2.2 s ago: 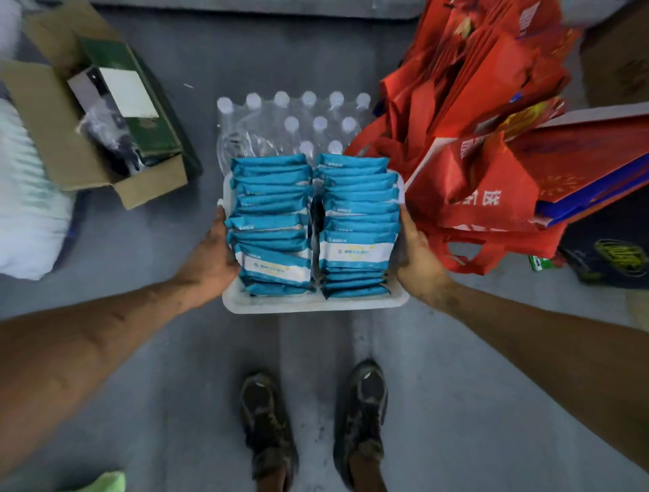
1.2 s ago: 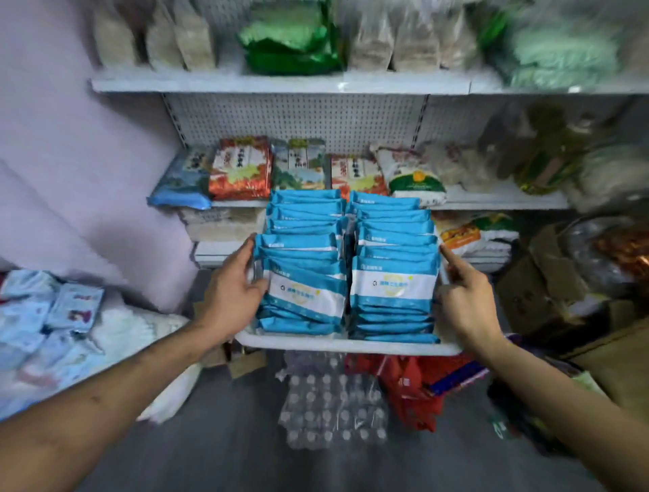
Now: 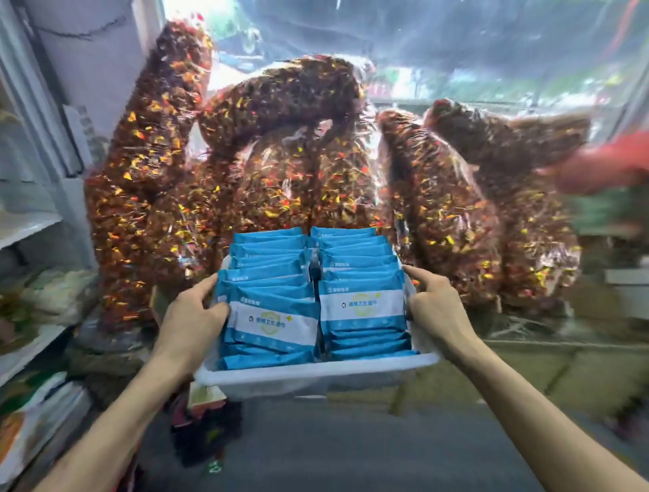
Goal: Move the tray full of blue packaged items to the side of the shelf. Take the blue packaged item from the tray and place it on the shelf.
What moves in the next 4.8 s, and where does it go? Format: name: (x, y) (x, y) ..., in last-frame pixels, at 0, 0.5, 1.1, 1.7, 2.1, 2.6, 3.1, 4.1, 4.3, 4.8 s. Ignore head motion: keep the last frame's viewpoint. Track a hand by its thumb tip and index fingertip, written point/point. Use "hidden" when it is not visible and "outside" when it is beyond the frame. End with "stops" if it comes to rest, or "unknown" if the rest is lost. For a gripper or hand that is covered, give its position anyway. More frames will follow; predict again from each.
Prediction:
white plastic tray of blue packets: (315, 317) outside outside outside outside hidden hidden hidden hidden hidden
left hand: (236, 296)/(234, 264) (587, 266)/(583, 241) outside outside outside outside unknown
right hand: (417, 305)/(403, 264) outside outside outside unknown

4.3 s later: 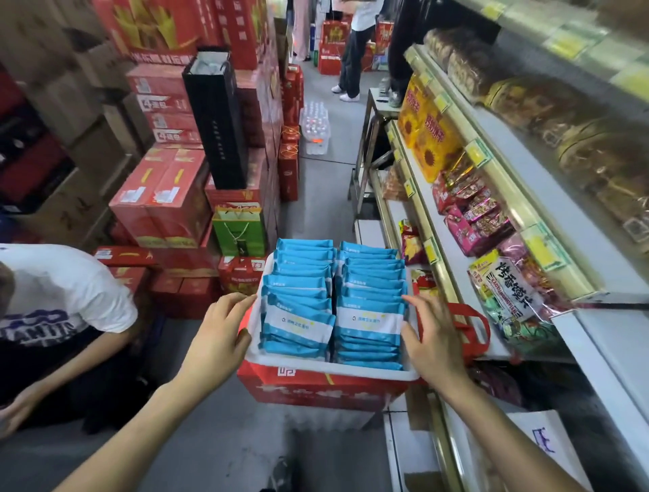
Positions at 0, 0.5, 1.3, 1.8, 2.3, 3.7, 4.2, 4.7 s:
blue and white wipes packet: (298, 324) (303, 330) (303, 247) (458, 1) outside outside outside outside
blue and white wipes packet: (369, 321) (364, 324) (386, 276) (584, 89) outside outside hidden hidden
left hand: (240, 334)/(251, 298) (272, 332)/(296, 318) (290, 243)/(318, 242) (434, 16)/(477, 8) outside outside outside outside
right hand: (404, 321)/(405, 300) (374, 328)/(371, 321) (398, 270)/(368, 258) outside outside unknown

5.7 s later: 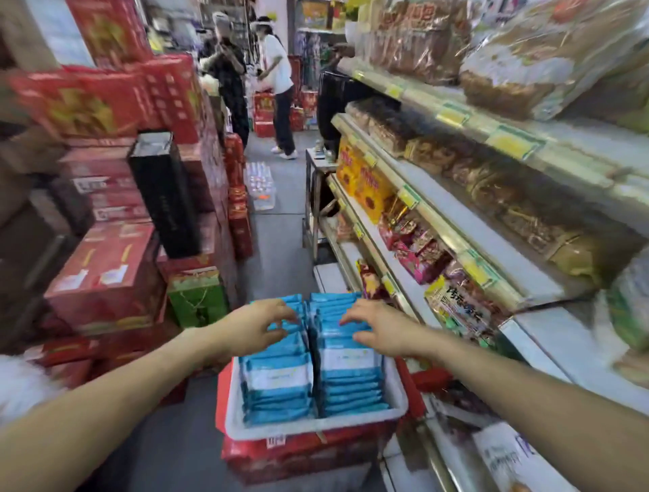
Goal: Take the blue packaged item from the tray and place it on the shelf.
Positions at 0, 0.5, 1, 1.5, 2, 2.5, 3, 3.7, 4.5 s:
blue and white wipes packet: (277, 376) (281, 384) (284, 355) (372, 146) outside outside outside outside outside
blue and white wipes packet: (350, 358) (349, 359) (350, 356) (470, 152) outside outside outside outside hidden
left hand: (281, 339)/(295, 331) (271, 387)/(288, 386) (264, 350)/(292, 354) (346, 155)/(379, 156) outside outside outside outside outside
right hand: (357, 341)/(344, 333) (363, 375)/(353, 364) (360, 350)/(351, 356) (488, 144)/(457, 140) outside outside outside outside outside

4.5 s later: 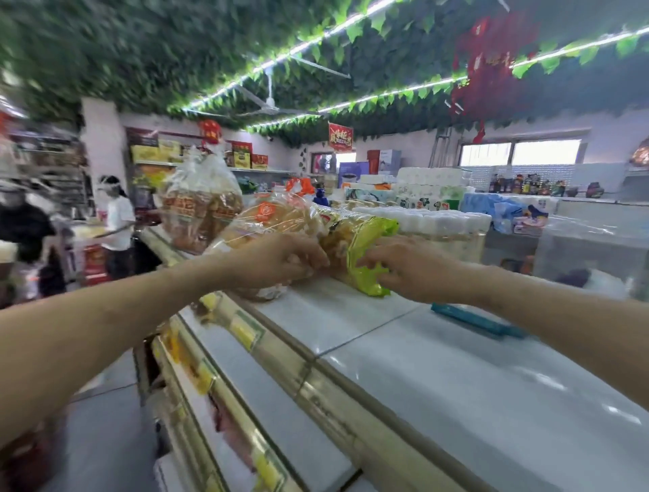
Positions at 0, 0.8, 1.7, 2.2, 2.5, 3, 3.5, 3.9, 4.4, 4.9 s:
blue and white wipes packet: hidden outside outside (106, 333) (301, 292) (367, 286) (419, 302) (469, 311) (463, 310) (459, 317)
blue and white wipes packet: hidden outside outside (228, 322) (417, 292) (471, 303) (484, 310) hidden hidden hidden
left hand: (307, 270)/(324, 266) outside outside (101, 318)/(129, 320) (297, 279)/(322, 281) (358, 277)/(383, 279) (411, 292)/(436, 295) (456, 299)/(477, 303) (458, 302)/(471, 306) (219, 280)/(236, 272)
right hand: (376, 275)/(357, 267) outside outside (242, 324)/(214, 310) (434, 296)/(407, 282) (478, 306)/(453, 292) (498, 298)/(472, 277) (556, 293)/(526, 275) (538, 304)/(511, 288) (283, 291)/(270, 287)

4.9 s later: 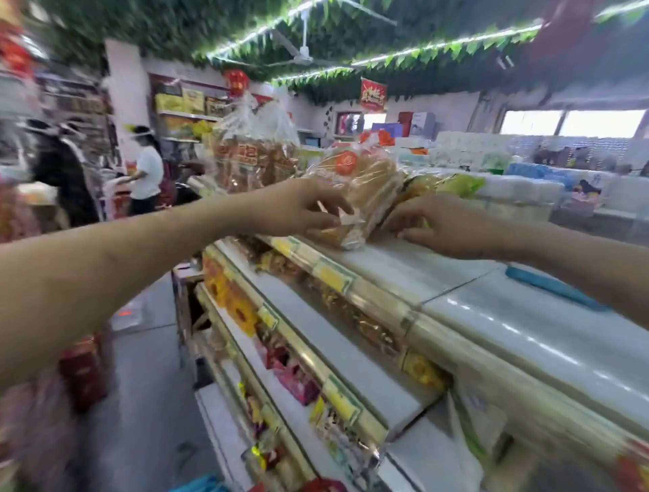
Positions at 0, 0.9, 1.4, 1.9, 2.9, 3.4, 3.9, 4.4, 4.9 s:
blue and white wipes packet: outside outside outside outside (356, 211) (450, 221) (496, 244) (570, 273) (575, 276)
blue and white wipes packet: outside outside outside outside (464, 220) (572, 270) (569, 275) hidden hidden
left hand: (330, 222)/(343, 216) outside outside outside (340, 211)/(373, 206) (433, 220)/(470, 216) (475, 245)/(516, 242) (539, 271)/(588, 272) (526, 269)/(571, 269)
right hand: (390, 238)/(374, 234) outside outside outside (481, 223)/(447, 203) (592, 278)/(552, 251) (590, 274)/(564, 242) outside outside

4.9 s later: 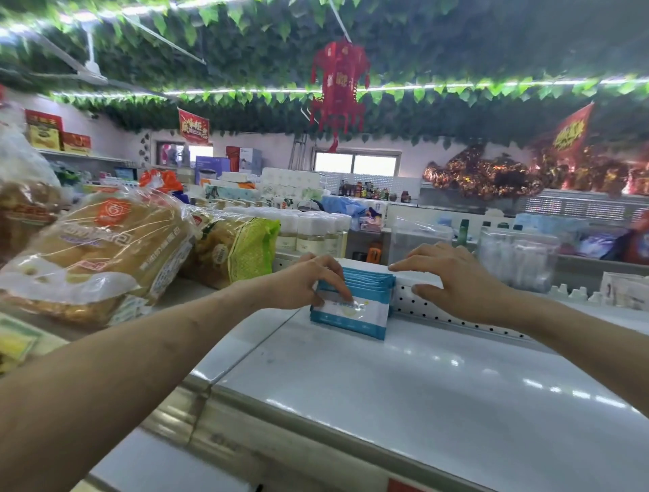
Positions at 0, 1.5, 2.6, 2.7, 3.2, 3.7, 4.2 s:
blue and white wipes packet: hidden hidden hidden hidden outside (97, 308) (209, 290)
blue and white wipes packet: hidden outside outside outside outside (240, 292) (343, 311)
right hand: (412, 287)/(391, 265) outside outside outside outside (280, 291)/(218, 280) (354, 326)/(320, 296)

